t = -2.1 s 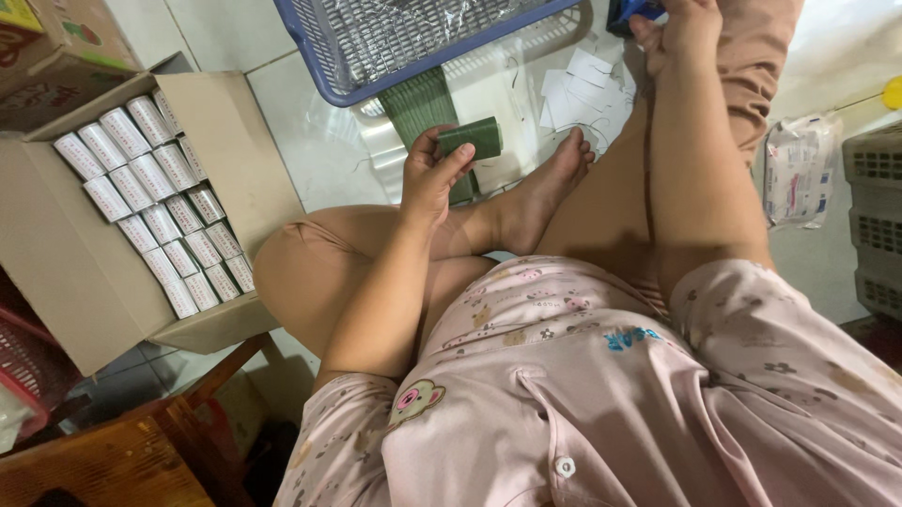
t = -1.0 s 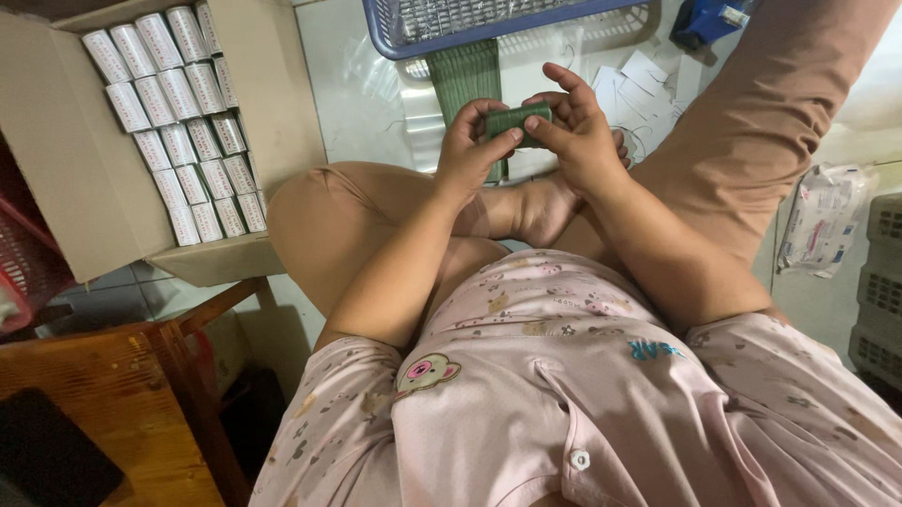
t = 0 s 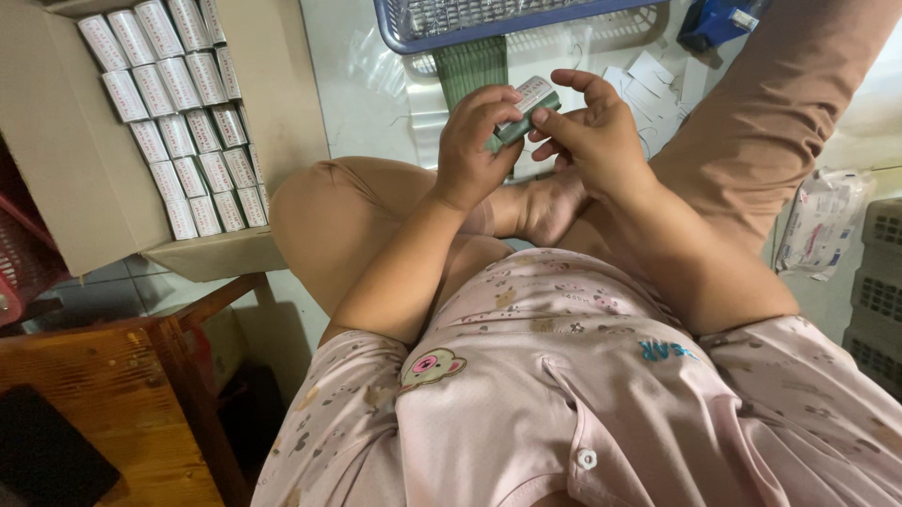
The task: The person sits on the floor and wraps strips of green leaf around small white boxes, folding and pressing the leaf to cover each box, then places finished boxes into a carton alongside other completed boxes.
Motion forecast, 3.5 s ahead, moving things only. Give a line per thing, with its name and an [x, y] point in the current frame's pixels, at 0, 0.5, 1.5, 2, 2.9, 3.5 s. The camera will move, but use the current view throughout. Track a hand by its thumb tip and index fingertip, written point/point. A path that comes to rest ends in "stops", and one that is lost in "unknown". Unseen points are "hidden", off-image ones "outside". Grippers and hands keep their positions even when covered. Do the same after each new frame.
green leaf-wrapped packet with label: [526, 111] [524, 125] [556, 133] [566, 140] [281, 80] [238, 123]
left hand: [518, 134]/[513, 114] [528, 137]/[516, 106] [549, 163]/[542, 125] [567, 173]/[571, 112] [309, 90]/[243, 49] [237, 85]/[215, 78]
right hand: [542, 116]/[560, 79] [551, 120]/[559, 85] [574, 159]/[576, 97] [607, 171]/[625, 84] [588, 131]/[603, 65] [549, 100]/[570, 50]

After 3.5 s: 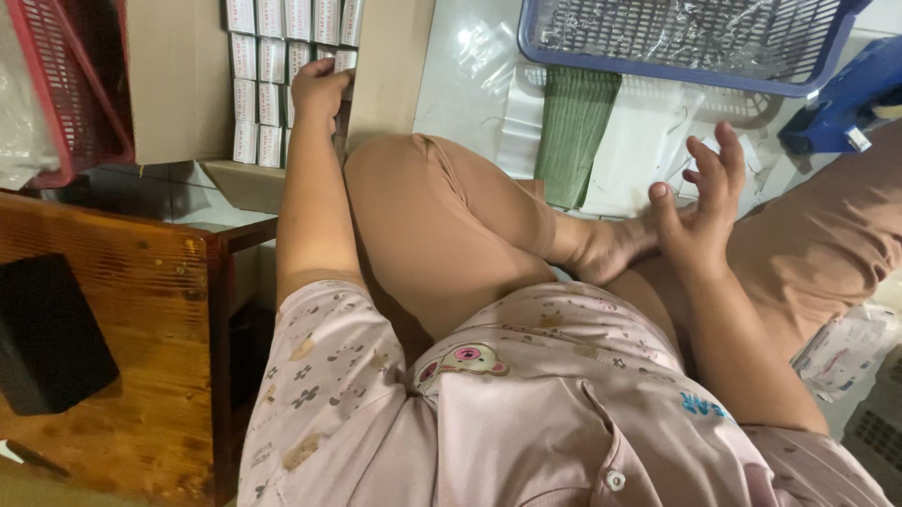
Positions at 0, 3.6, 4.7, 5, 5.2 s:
pale lump of rice filling: hidden outside [649, 177] [645, 187] [650, 188]
translucent white plastic sheet: hidden [629, 112] [644, 182] [647, 201] [649, 204]
left hand: [357, 62]/[336, 47] [593, 114]/[630, 41] [622, 137]/[657, 129] [623, 153]/[654, 154] [639, 188]/[660, 156]
right hand: [655, 183]/[693, 148] outside [648, 203]/[726, 136] [640, 212]/[661, 170] [658, 218]/[682, 169]

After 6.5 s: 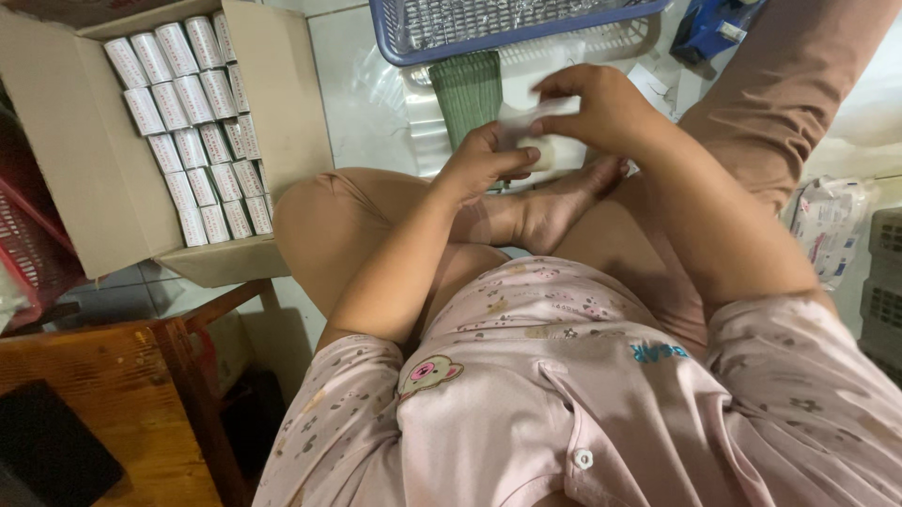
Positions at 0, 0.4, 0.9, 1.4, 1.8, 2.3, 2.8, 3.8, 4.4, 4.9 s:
pale lump of rice filling: [533, 145] [510, 139] [524, 136] [552, 124] [524, 104] [510, 112] [514, 126] hidden hidden hidden
translucent white plastic sheet: [536, 127] [511, 137] [522, 135] [549, 119] [522, 102] [510, 111] [512, 121] hidden hidden hidden
green leaf strip: hidden hidden [475, 103] [462, 110] [520, 112] [514, 123] [518, 141] [544, 124] [536, 135] [522, 126]
left hand: [531, 153]/[532, 134] [504, 126]/[521, 116] [496, 111]/[494, 116] [475, 101]/[458, 99] [506, 120]/[511, 88] [508, 114]/[514, 101] [504, 112]/[518, 106] [537, 138]/[541, 127] [530, 131]/[536, 131] [499, 119]/[516, 101]
right hand: [540, 120]/[542, 84] [537, 146]/[529, 135] [534, 156]/[542, 130] [556, 129]/[564, 113] [533, 109]/[535, 87] [527, 110]/[534, 79] [550, 119]/[510, 117] [548, 124]/[555, 107] [548, 132]/[557, 86] [542, 142]/[522, 123]

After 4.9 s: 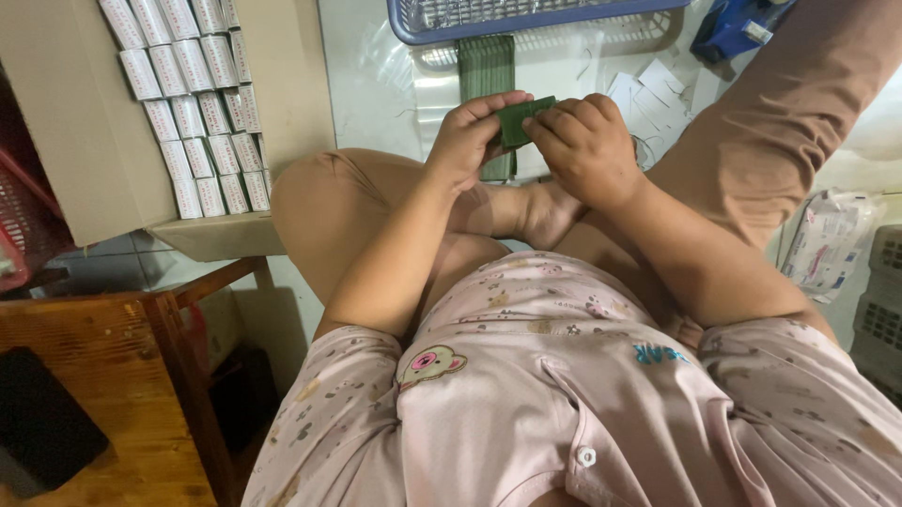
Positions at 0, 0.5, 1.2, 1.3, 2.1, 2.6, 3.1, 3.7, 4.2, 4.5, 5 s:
green leaf strip: [526, 123] [539, 121] [557, 119] [555, 119] [507, 135] [564, 119] [561, 136] [566, 97] [555, 107] [549, 110] [523, 122]
clear plastic wrapper film: hidden [439, 120] [439, 120] [441, 120] [466, 114] [512, 126] [530, 144] [557, 105] [552, 104] [546, 106] [522, 118]
left hand: [503, 113]/[521, 96] [506, 127]/[513, 97] [439, 91]/[412, 90] [437, 96]/[422, 107] [470, 110]/[447, 76] [452, 52]/[443, 70] [505, 94]/[476, 64] [559, 115]/[550, 106] [550, 117]/[548, 91] [548, 117]/[546, 90] [526, 125]/[506, 83]
right hand: [545, 142]/[525, 121] [550, 123]/[546, 109] [566, 120]/[562, 111] [565, 121]/[562, 113] [520, 135]/[511, 123] [585, 118]/[566, 109] [580, 130]/[564, 118] [579, 103]/[568, 94] [568, 112]/[559, 97] [563, 119]/[552, 103] [561, 129]/[554, 115]

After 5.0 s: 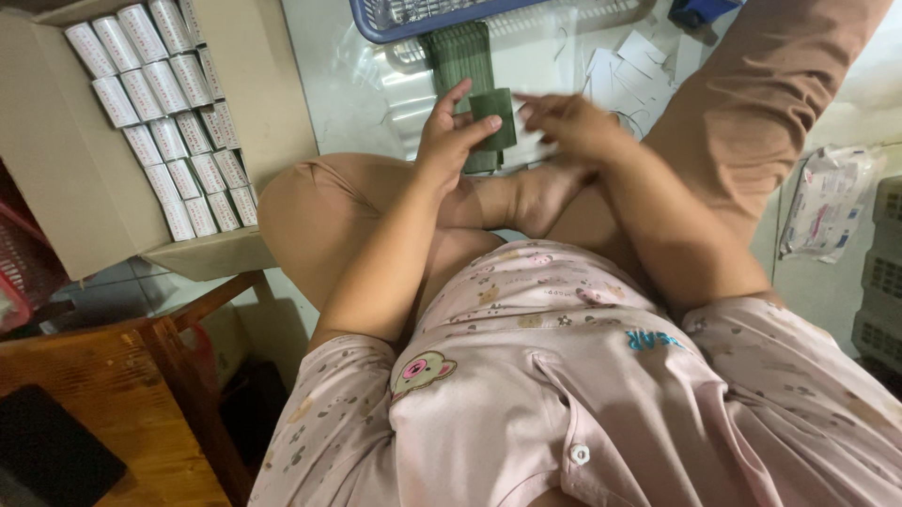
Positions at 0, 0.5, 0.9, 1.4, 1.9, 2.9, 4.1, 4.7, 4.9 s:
green leaf strip: [493, 118] [485, 105] [498, 95] [521, 81] [526, 79] [495, 89] [457, 69] stops
clear plastic wrapper film: [493, 113] [485, 100] [499, 90] [520, 75] [525, 73] [495, 83] [476, 48] [469, 56] [476, 55]
white paper label with red print: hidden hidden hidden [557, 71] [553, 70] [498, 90] hidden [536, 88] [536, 88]
left hand: [495, 122]/[472, 81] [486, 106]/[459, 73] [500, 97]/[472, 63] [518, 82]/[491, 45] [527, 78]/[497, 32] [494, 92]/[466, 48] [447, 76]/[424, 41] [452, 81]/[427, 48] [453, 83]/[427, 51]
right hand: [532, 122]/[524, 107] [594, 91]/[620, 84] [622, 75]/[627, 74] [569, 62]/[570, 69] [572, 59]/[578, 53] [506, 91]/[515, 80] [546, 106]/[550, 84] [542, 106]/[549, 84] [542, 106]/[543, 77]

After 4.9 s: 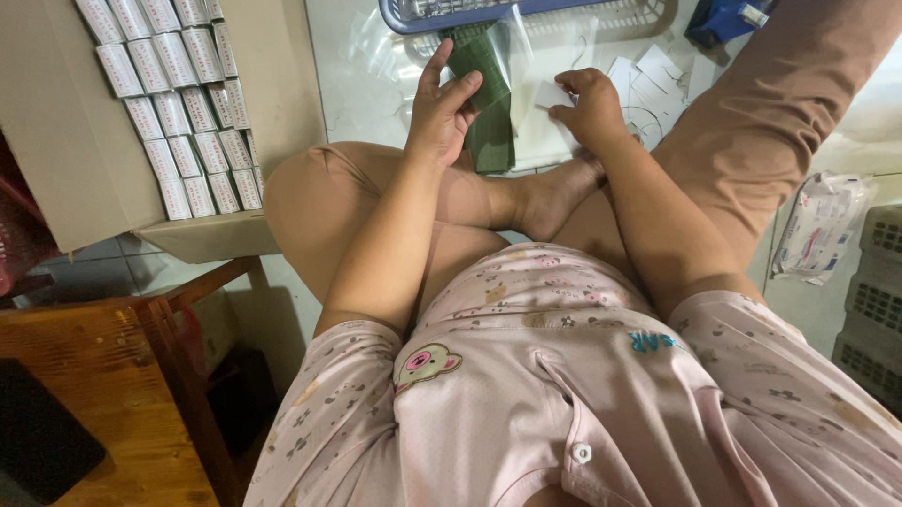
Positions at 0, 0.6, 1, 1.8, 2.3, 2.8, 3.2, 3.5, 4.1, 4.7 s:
green leaf strip: [478, 70] [486, 73] [488, 73] [489, 74] [498, 81] [508, 79] [508, 79] [506, 80] [509, 108] [501, 111]
clear plastic wrapper film: [498, 55] [491, 63] [493, 65] [492, 67] [500, 75] [508, 73] [508, 75] [505, 75] [509, 108] [501, 111]
white paper label with red print: [552, 96] hidden hidden [570, 65] [527, 70] [518, 76] [511, 80] [507, 81] [512, 114] [502, 121]
left hand: [472, 80]/[447, 45] [478, 81]/[454, 44] [480, 80]/[457, 43] [483, 82]/[458, 44] [495, 84]/[468, 39] [513, 86]/[476, 33] [512, 87]/[476, 35] [508, 86]/[473, 36] [510, 108]/[505, 90] [501, 109]/[483, 65]
right hand: [553, 113]/[558, 84] [550, 114]/[553, 103] [546, 113]/[554, 104] [574, 65]/[577, 61] [541, 69]/[546, 70] [532, 73]/[540, 71] [528, 79]/[533, 77] [526, 78]/[528, 72] [558, 77]/[563, 29] [517, 106]/[519, 91]

